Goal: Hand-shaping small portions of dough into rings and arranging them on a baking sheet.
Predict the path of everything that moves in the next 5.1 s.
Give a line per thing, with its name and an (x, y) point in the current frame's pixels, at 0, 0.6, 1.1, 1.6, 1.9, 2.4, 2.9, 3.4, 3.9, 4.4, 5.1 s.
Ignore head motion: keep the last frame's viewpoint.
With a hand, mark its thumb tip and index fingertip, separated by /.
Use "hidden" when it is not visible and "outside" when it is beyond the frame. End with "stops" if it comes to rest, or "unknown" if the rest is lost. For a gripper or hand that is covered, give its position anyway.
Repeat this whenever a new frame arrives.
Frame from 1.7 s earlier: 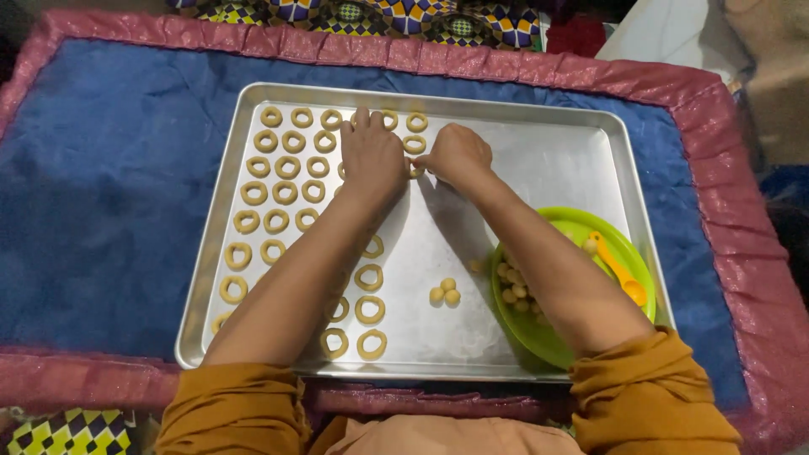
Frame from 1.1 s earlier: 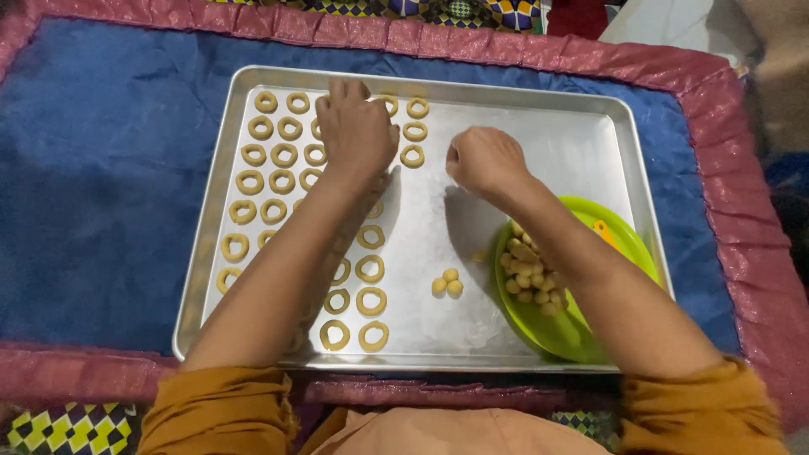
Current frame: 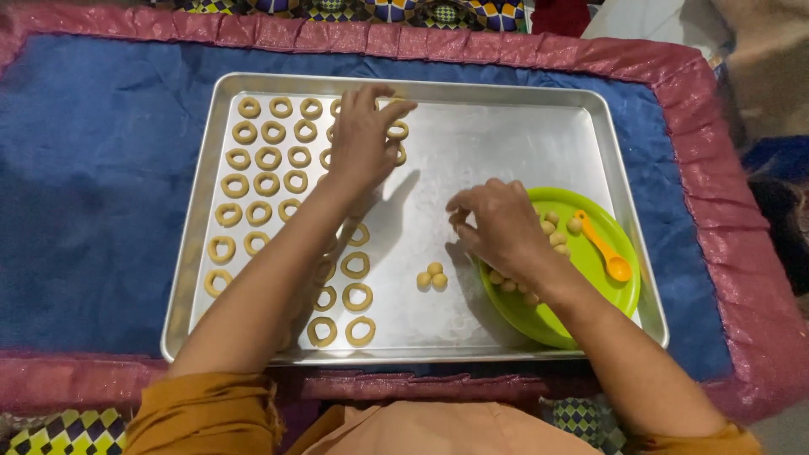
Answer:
piece of dough: (456, 219) hidden hidden hidden hidden hidden hidden hidden hidden (424, 227) (440, 217)
left hand: (400, 144)/(409, 112) (412, 184)/(460, 161) (384, 190)/(463, 148) (362, 195)/(426, 156) (365, 196)/(440, 160) (376, 192)/(468, 170) (355, 198)/(425, 163) (367, 196)/(442, 166) (374, 184)/(463, 166) (368, 193)/(445, 164) (365, 193)/(461, 174)
right hand: (453, 226)/(453, 215) (386, 238)/(389, 147) (450, 212)/(456, 117) (392, 286)/(400, 180) (412, 214)/(427, 142) (402, 190)/(418, 111) (382, 272)/(397, 171) (367, 265)/(386, 173) (381, 199)/(413, 132) (401, 170)/(432, 106) (441, 186)/(433, 158)

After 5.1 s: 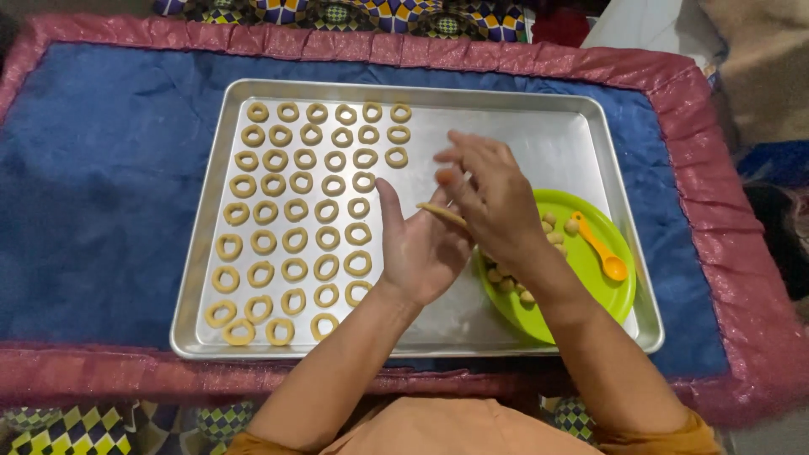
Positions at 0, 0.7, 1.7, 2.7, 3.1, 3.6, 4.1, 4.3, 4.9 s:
piece of dough: (444, 214) (460, 176) (426, 199) (393, 175) (387, 173) (390, 174) (397, 180) stops
piece of dough: hidden (435, 263) (435, 263) (435, 263) (435, 263) (435, 263) (446, 249) (452, 243) (446, 237)
left hand: (370, 188)/(464, 170) (458, 182)/(458, 169) (417, 187)/(419, 172) (384, 171)/(387, 167) (373, 165)/(381, 161) (377, 179)/(385, 168) (400, 162)/(394, 128) (415, 151)/(416, 130) (389, 172)/(469, 156)
right hand: (444, 180)/(437, 154) (455, 199)/(456, 175) (436, 188)/(441, 170) (400, 171)/(405, 170) (402, 168)/(405, 165) (410, 167)/(412, 169) (439, 279)/(440, 271) (439, 249)/(449, 235) (409, 234)/(420, 152)

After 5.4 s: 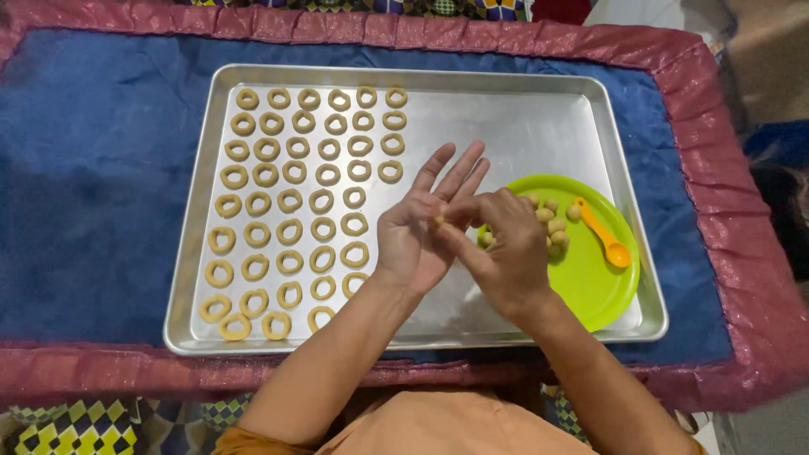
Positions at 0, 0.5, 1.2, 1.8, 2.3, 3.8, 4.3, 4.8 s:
piece of dough: (437, 221) (418, 203) (428, 219) hidden hidden hidden (415, 225) hidden
left hand: (432, 200)/(448, 143) (421, 191)/(416, 136) (438, 211)/(448, 144) (374, 178)/(455, 141) (350, 193)/(423, 154) (368, 182)/(436, 178) (355, 174)/(454, 149) (347, 168)/(436, 136)
right hand: (430, 237)/(443, 218) (486, 242)/(482, 229) (513, 214)/(509, 179) (400, 238)/(424, 129) (373, 277)/(398, 184) (389, 190)/(405, 122) (394, 175)/(405, 116) (369, 226)/(393, 136)

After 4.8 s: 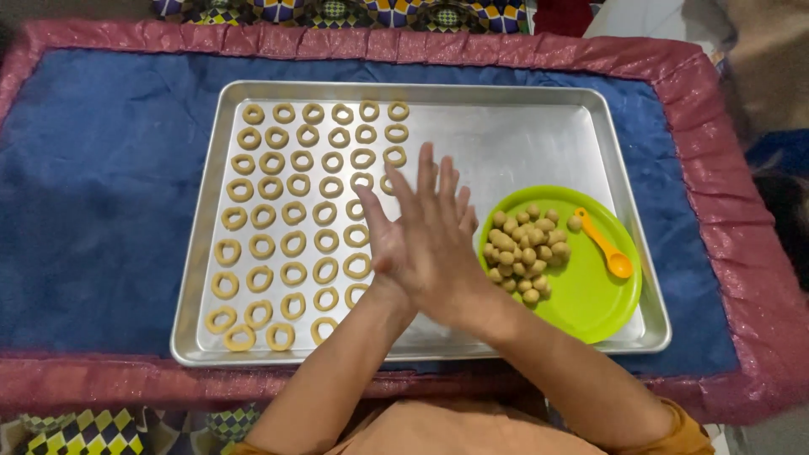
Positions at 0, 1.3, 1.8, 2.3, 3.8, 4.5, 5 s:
piece of dough: hidden hidden (441, 220) (457, 205) (411, 215) (397, 207) (395, 212)
left hand: (354, 183)/(440, 153) (357, 189)/(424, 152) (353, 192)/(448, 165) (447, 197)/(462, 189) (398, 202)/(396, 191) (384, 198)/(393, 187) (384, 207)/(389, 193)
right hand: (375, 239)/(398, 152) (369, 243)/(389, 163) (450, 152)/(437, 126) (454, 192)/(455, 175) (424, 202)/(421, 186) (401, 190)/(405, 186) (398, 207)/(403, 203)

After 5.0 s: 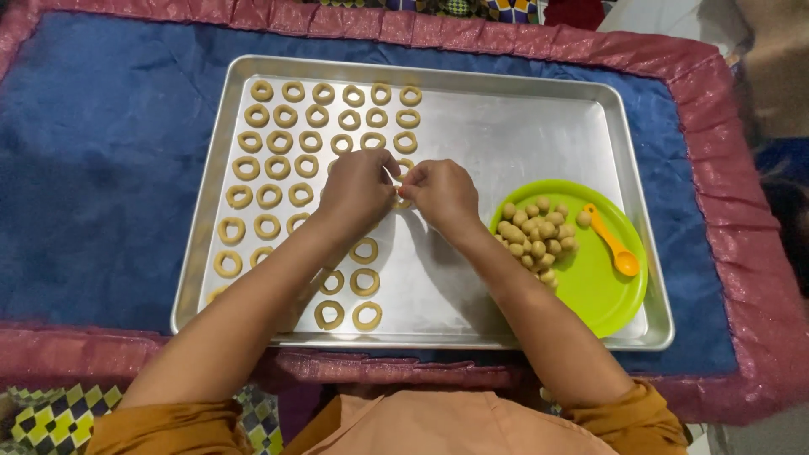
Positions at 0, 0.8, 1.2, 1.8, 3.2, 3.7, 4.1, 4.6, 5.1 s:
piece of dough: hidden hidden hidden (461, 240) (468, 220) hidden hidden hidden (449, 229)
left hand: (390, 192)/(396, 179) (392, 190)/(389, 181) (392, 144)/(388, 117) (387, 164)/(465, 141) (400, 175)/(491, 152) (394, 180)/(473, 146) (386, 182)/(474, 150) (386, 176)/(472, 150) (383, 180)/(486, 160)
right hand: (403, 194)/(409, 189) (414, 192)/(413, 186) (507, 210)/(505, 212) (450, 240)/(431, 169) (491, 142)/(503, 73) (421, 234)/(439, 135) (425, 231)/(441, 141) (421, 213)/(447, 128) (449, 171)/(454, 108)

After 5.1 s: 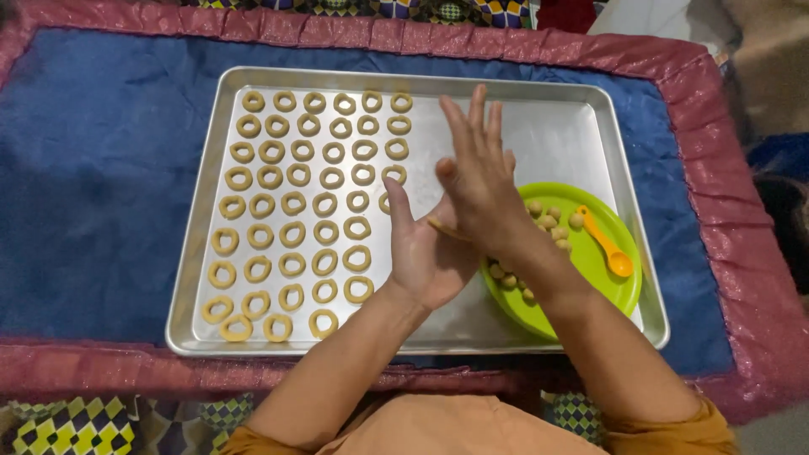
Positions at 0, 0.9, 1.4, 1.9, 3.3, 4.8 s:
piece of dough: (444, 229) (444, 203) (459, 196) (457, 187) (416, 196) (395, 226)
left hand: (375, 181)/(479, 158) (386, 174)/(488, 154) (421, 173)/(479, 150) (466, 178)/(472, 168) (409, 193)/(414, 177) (379, 233)/(391, 232)
right hand: (442, 171)/(446, 106) (444, 151)/(463, 87) (451, 188)/(455, 178) (456, 216)/(465, 197) (415, 187)/(419, 178) (405, 218)/(408, 215)

